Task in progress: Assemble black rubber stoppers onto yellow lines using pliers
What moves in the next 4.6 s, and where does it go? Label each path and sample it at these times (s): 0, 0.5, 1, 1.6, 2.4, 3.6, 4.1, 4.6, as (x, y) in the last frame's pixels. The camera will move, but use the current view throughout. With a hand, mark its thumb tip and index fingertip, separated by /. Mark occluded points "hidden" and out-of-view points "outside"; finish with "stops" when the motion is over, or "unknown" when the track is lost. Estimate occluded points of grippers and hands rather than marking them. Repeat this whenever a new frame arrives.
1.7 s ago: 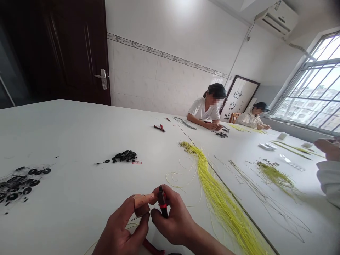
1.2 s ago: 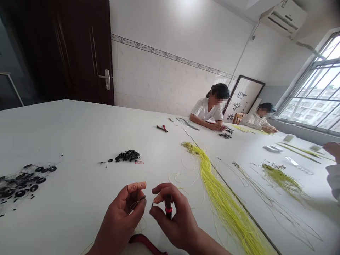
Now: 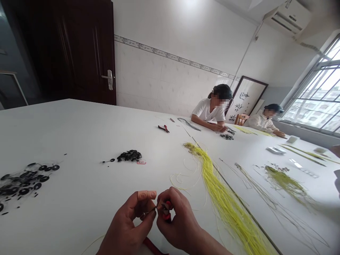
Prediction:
red and black pliers: (166, 212) (166, 212) (177, 209) (176, 205) (174, 205) (161, 211) (161, 214) (162, 218)
yellow line with hook: (147, 213) (144, 215) (139, 205) (134, 208) (143, 208) (135, 197) stops
black ring with rubber stoppers: (157, 208) (156, 208) (153, 204) (143, 183) (161, 197) (147, 188) (154, 190) (157, 199)
left hand: (155, 209)/(155, 198) (152, 210)/(155, 198) (147, 198)/(146, 190) (138, 189)/(138, 182) (154, 204)/(152, 197) (143, 192)/(141, 186) (145, 194)/(143, 187) (147, 196)/(143, 188)
right hand: (166, 215)/(162, 211) (168, 218)/(158, 208) (168, 192)/(171, 192) (170, 199)/(168, 182) (162, 203)/(165, 194) (160, 220)/(157, 219) (157, 225)/(149, 219) (154, 232)/(146, 228)

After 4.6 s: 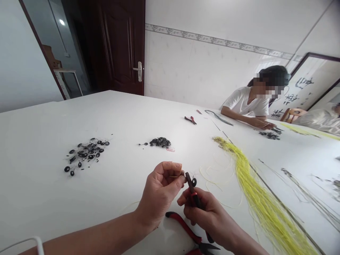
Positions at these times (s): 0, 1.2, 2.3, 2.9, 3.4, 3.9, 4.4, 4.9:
red and black pliers: (196, 200) (199, 201) (212, 180) (216, 176) (209, 189) (206, 193) (205, 195) (202, 197)
red and black pliers: (193, 242) (193, 242) (195, 237) (178, 188) (187, 189) (188, 191) (188, 194) (185, 193)
yellow line with hook: (174, 177) (178, 176) (182, 174) (199, 162) (193, 163) (190, 166) (186, 167) (184, 168)
black ring with rubber stoppers: (193, 182) (195, 181) (212, 164) (218, 160) (210, 170) (207, 174) (205, 175) (202, 178)
left hand: (185, 176)/(181, 169) (186, 177)/(182, 165) (199, 248)/(212, 238) (185, 175)/(195, 184) (194, 209)/(193, 168) (193, 212)/(192, 170) (199, 214)/(193, 172) (193, 212)/(190, 171)
right hand: (189, 210)/(181, 204) (189, 211)/(184, 207) (204, 187)/(200, 182) (207, 183)/(205, 178) (202, 202)/(200, 194) (200, 211)/(198, 204) (200, 215)/(199, 207) (199, 219)/(196, 208)

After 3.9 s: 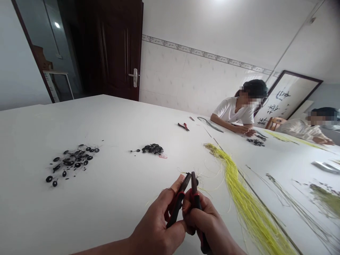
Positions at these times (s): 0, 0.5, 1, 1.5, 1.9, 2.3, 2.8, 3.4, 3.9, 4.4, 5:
red and black pliers: (196, 203) (195, 205) (192, 206) (191, 203) (189, 205) (190, 205) (189, 206) (190, 206) (190, 207) (192, 208) (190, 207)
red and black pliers: (178, 200) (178, 203) (176, 203) (179, 201) (175, 204) (176, 206) (176, 205) (176, 205) stops
yellow line with hook: (181, 174) (177, 176) (175, 177) (174, 177) (173, 179) (172, 183) stops
black ring with rubber stoppers: (197, 182) (195, 184) (192, 186) (190, 185) (189, 187) (190, 188) (190, 188) (190, 189) stops
left hand: (183, 222)/(183, 178) (188, 225)/(183, 181) (183, 223)/(181, 180) (185, 220)/(178, 176) (184, 226)/(177, 178) (180, 229)/(177, 180) (185, 225)/(177, 181) (183, 230)/(177, 181) (183, 237)/(178, 183) (179, 244)/(180, 184) (184, 236)/(179, 185)
right hand: (190, 222)/(188, 214) (190, 226)/(188, 217) (189, 230)/(185, 218) (190, 225)/(187, 213) (189, 229)/(187, 218) (188, 230)/(187, 217) (188, 230)/(187, 219) (188, 230)/(187, 217) (191, 235)/(189, 222) (192, 238)/(190, 224) (189, 232)/(186, 218)

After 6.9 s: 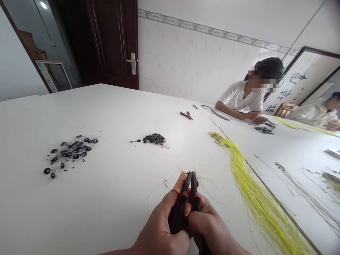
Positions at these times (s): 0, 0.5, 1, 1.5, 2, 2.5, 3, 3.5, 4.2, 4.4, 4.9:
red and black pliers: (181, 202) (178, 195) stops
black ring with rubber stoppers: (197, 184) (192, 182) (192, 181) (192, 181) (193, 182) (192, 183) (192, 182) (193, 184) (191, 182) stops
left hand: (190, 233)/(185, 177) (182, 226)/(182, 175) (183, 228)/(180, 174) (185, 228)/(180, 175) (188, 224)/(182, 175) (184, 219)/(184, 177) (184, 222)/(184, 178) (183, 223)/(185, 179) (181, 221)/(185, 179) (183, 222)/(186, 178) (180, 219)/(185, 178)
right hand: (193, 227)/(189, 215) (185, 216)/(183, 210) (186, 217)/(186, 206) (187, 219)/(187, 207) (189, 221)/(186, 208) (189, 223)/(185, 208) (189, 224)/(184, 210) (190, 224)/(185, 210) (189, 223)/(183, 208) (189, 222)/(184, 209) (187, 220)/(183, 206)

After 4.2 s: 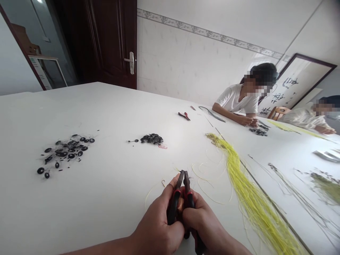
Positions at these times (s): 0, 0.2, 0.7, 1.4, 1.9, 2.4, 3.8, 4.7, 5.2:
left hand: (178, 221)/(182, 179) (180, 221)/(183, 178) (177, 218)/(183, 178) (179, 217)/(180, 176) (181, 224)/(184, 179) (181, 224)/(183, 179) (185, 236)/(184, 179) (187, 223)/(182, 179) (186, 226)/(182, 178)
right hand: (186, 222)/(181, 208) (186, 221)/(182, 208) (184, 219)/(180, 205) (186, 220)/(181, 206) (186, 223)/(184, 212) (187, 221)/(185, 212) (190, 227)/(187, 214) (187, 224)/(185, 212) (187, 221)/(186, 209)

